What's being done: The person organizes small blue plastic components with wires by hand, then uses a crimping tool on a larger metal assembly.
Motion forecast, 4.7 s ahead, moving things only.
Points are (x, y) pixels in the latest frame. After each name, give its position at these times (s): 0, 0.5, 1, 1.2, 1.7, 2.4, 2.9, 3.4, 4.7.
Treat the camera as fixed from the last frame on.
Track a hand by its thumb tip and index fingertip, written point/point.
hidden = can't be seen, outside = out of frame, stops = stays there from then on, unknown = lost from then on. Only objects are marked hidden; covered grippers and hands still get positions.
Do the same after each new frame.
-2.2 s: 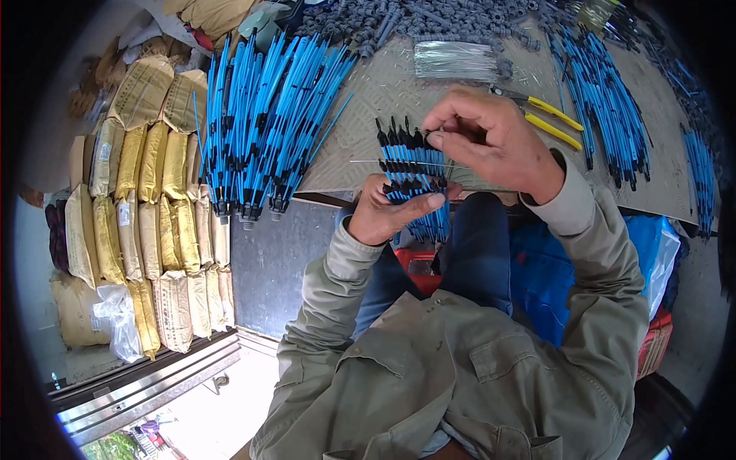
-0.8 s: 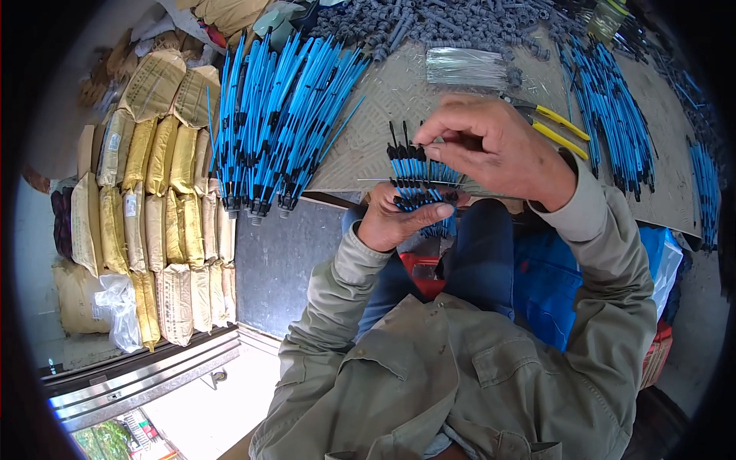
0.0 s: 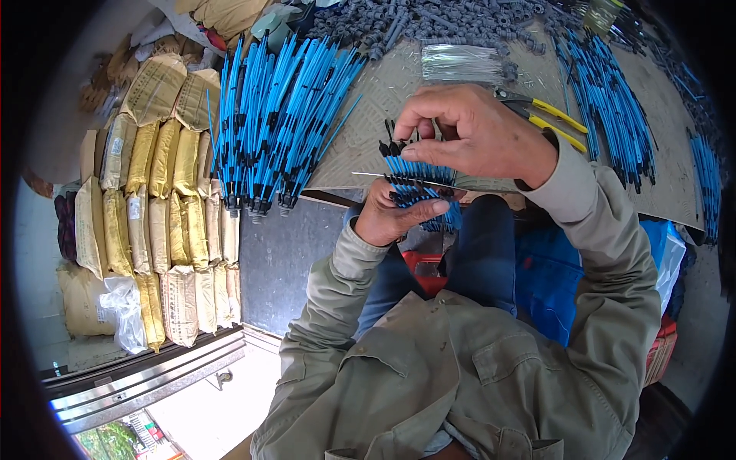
bundle of blue and black umbrella ribs: (419, 184) (418, 187) (411, 196) (405, 198) (423, 173) (428, 194) (432, 203) (435, 217) (431, 211)
thin metal wire: (409, 141) (409, 145) (410, 147) (410, 149) (411, 151) (431, 195) (433, 207) (448, 239) (432, 234)
left hand: (444, 208)/(450, 186) (443, 214)/(449, 193) (441, 221)/(447, 199) (438, 227)/(446, 207) (448, 211)/(451, 191) (444, 237)/(459, 218) (436, 236)/(456, 221) (443, 252)/(460, 220) (414, 214)/(447, 173)
right hand: (415, 154)/(414, 137) (414, 153)/(407, 142) (397, 168)/(398, 155) (398, 170)/(407, 156) (480, 159)/(487, 151) (435, 195)/(408, 167) (455, 202)/(433, 157) (441, 204)/(416, 165) (452, 92)/(445, 85)

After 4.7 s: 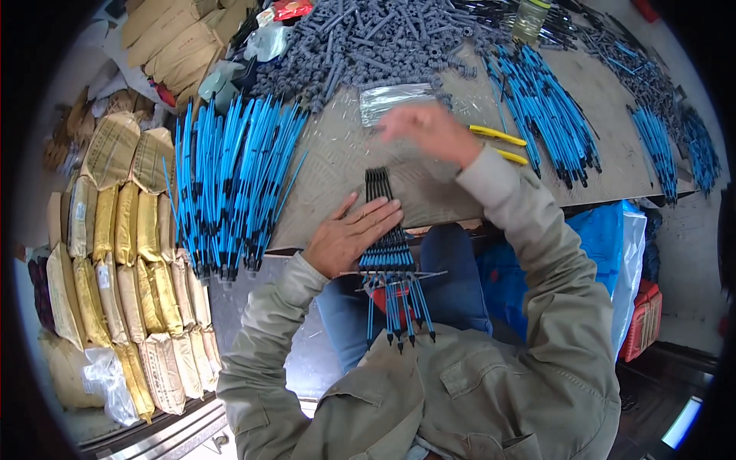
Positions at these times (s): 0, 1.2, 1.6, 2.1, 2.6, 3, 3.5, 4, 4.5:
thin metal wire: (393, 271) (403, 272) (405, 267) (406, 267) (409, 265) (415, 266) (416, 266) (399, 227) (388, 221)
left hand: (374, 256)/(397, 212) (365, 253)/(399, 206) (370, 239)/(399, 206) (369, 245)/(400, 206) (368, 248)/(406, 205) (370, 255)/(407, 204) (386, 264)/(408, 202) (398, 262)/(408, 205) (395, 265)/(404, 203)
right hand: (392, 133)/(384, 127) (427, 166)/(415, 163) (427, 165)/(416, 163) (424, 164)/(413, 161) (419, 160)/(416, 156) (408, 160)/(408, 156) (412, 158)/(411, 153) (397, 277)/(382, 258) (392, 271)/(388, 263)

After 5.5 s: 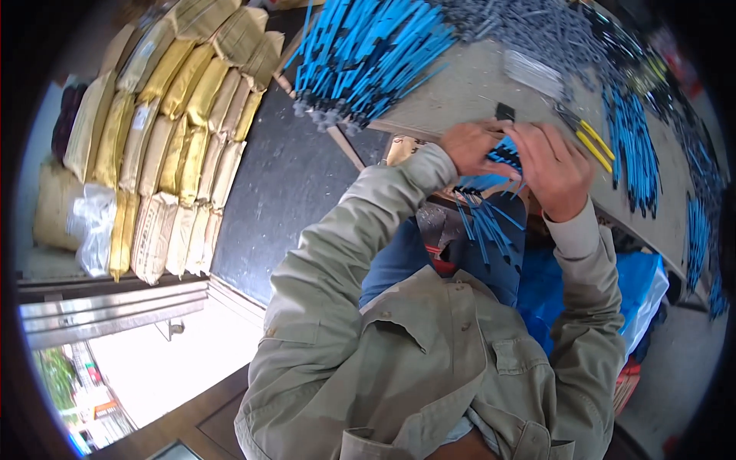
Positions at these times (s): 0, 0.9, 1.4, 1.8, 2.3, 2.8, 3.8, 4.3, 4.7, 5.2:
bundle of blue and black umbrella ribs: (495, 167) (545, 187) (517, 221) (508, 235) (516, 244) (519, 225) (519, 229) (520, 226) (520, 231) (523, 234)
gray plastic slotted hub: hidden hidden hidden hidden (507, 144) (498, 176) (510, 178) stops
left hand: (511, 181)/(509, 137) (535, 209)/(546, 164) (489, 208)/(484, 209) (445, 50)/(448, 46) (504, 134)/(508, 134) (490, 160)/(502, 161) (507, 196)/(505, 163) (507, 200)/(508, 166) (511, 199)/(507, 169) (507, 200)/(506, 173)
right hand: (523, 143)/(521, 124) (554, 163)/(549, 132) (517, 199)/(507, 192) (504, 213)/(499, 203) (516, 221)/(510, 212) (516, 210)/(506, 195) (512, 214)/(508, 204) (511, 213)/(507, 198) (510, 216)/(507, 199) (516, 215)/(521, 191)

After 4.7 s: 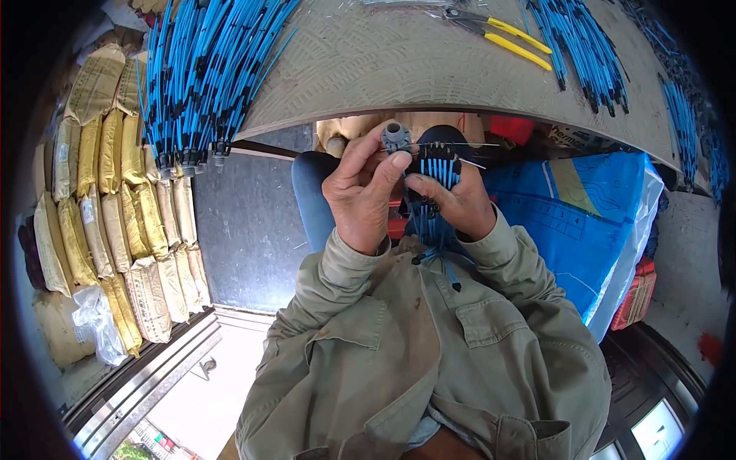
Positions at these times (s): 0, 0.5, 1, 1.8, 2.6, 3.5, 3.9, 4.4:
bundle of blue and black umbrella ribs: (434, 193) (435, 199) (428, 196) (431, 209) (432, 213) (465, 195) (430, 181) (431, 173)
gray plastic slotted hub: (396, 139) (395, 143) (387, 151) (390, 173) (398, 181) (435, 166) (399, 147) (398, 139)
left hand: (403, 162)/(389, 125) (395, 168)/(386, 133) (387, 169)/(390, 140) (387, 194)/(391, 153) (390, 201)/(403, 164) (432, 193)/(440, 144) (402, 167)/(397, 132) (399, 157)/(395, 125)
right hand: (412, 181)/(407, 158) (417, 179)/(416, 145) (410, 185)/(408, 157) (418, 192)/(412, 165) (428, 201)/(415, 180) (429, 203)/(455, 187) (407, 176)/(426, 169) (419, 163)/(422, 153)

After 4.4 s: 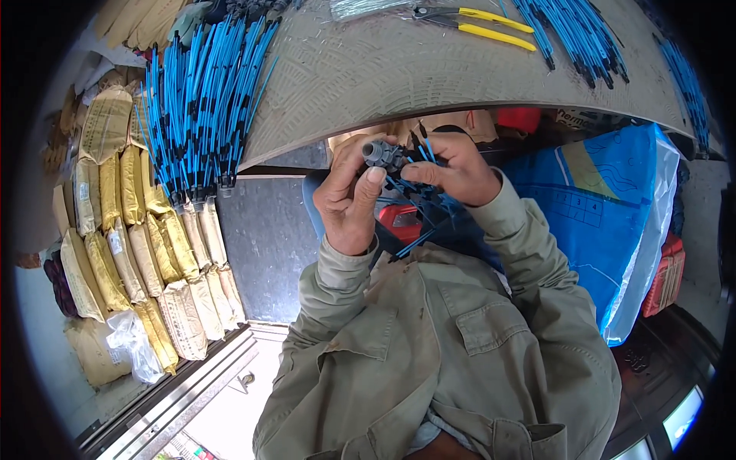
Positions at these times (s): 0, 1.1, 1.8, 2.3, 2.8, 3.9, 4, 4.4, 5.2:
bundle of blue and black umbrella ribs: (419, 184) (401, 184) (400, 194) (413, 199) (403, 200) (434, 206) (434, 207) (362, 220) (294, 259)
gray plastic slotted hub: (381, 155) (361, 162) (362, 173) (371, 199) (351, 198) (391, 219) (393, 220) (290, 233) (286, 249)
yellow-handled pliers: (476, 24) (476, 24) (476, 24) (476, 24) (476, 24) (476, 24) (476, 24) (441, 55) (368, 132)
left hand: (383, 173)/(376, 142) (371, 171)/(365, 149) (378, 183)/(370, 159) (401, 209)/(385, 170) (370, 209)/(363, 175) (428, 204)/(402, 189) (430, 205)/(405, 192) (319, 216)/(297, 208) (305, 242)/(285, 234)
right hand: (405, 175)/(408, 165) (402, 191)/(401, 159) (421, 190)/(397, 164) (423, 210)/(408, 187) (406, 204)/(397, 185) (436, 215)/(442, 211) (439, 215)/(444, 211) (420, 158)/(417, 153) (412, 157)/(392, 145)

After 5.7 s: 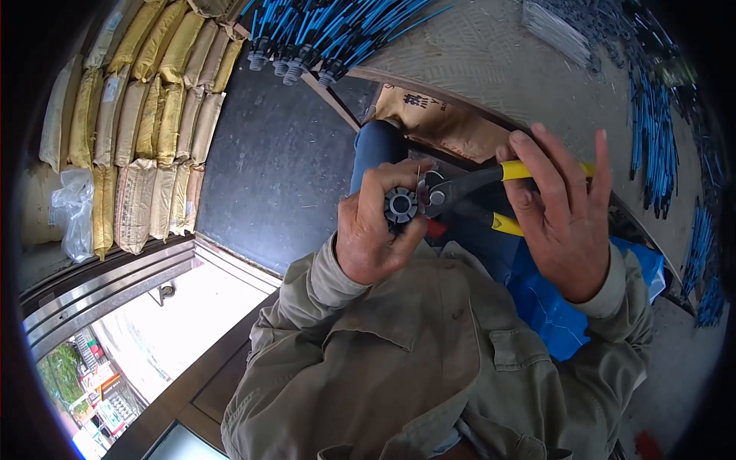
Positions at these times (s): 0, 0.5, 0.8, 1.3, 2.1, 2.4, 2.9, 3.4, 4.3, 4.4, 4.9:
bundle of blue and black umbrella ribs: (400, 219) (387, 214) (387, 211) (385, 208) (385, 223) (386, 234) (382, 220) (383, 209) (383, 207) (386, 201) (387, 194)
gray plastic slotted hub: (400, 205) (388, 197) (388, 195) (386, 194) (389, 218) (382, 232) (379, 217) (379, 205) (381, 202) (385, 196) (388, 187)
yellow-handled pliers: (492, 195) (447, 208) (486, 172) (488, 160) (479, 219) (472, 247) (470, 246) (473, 228) (469, 205) (473, 196) (467, 185)
left hand: (408, 205)/(411, 181) (410, 197)/(396, 177) (408, 200)/(400, 177) (403, 195)/(400, 173) (420, 242)/(424, 185) (412, 289)/(426, 209) (406, 275)/(434, 213) (410, 273)/(433, 192) (425, 247)/(430, 184) (429, 241)/(430, 180) (434, 233)/(428, 159)
right hand: (525, 186)/(518, 154) (458, 208)/(457, 193) (490, 137)/(500, 128) (477, 117)/(492, 118) (515, 244)/(518, 213) (493, 245)/(493, 193) (508, 297)/(468, 255) (525, 280)/(484, 224) (498, 208)/(493, 180) (507, 202)/(501, 173) (491, 197)/(495, 178)

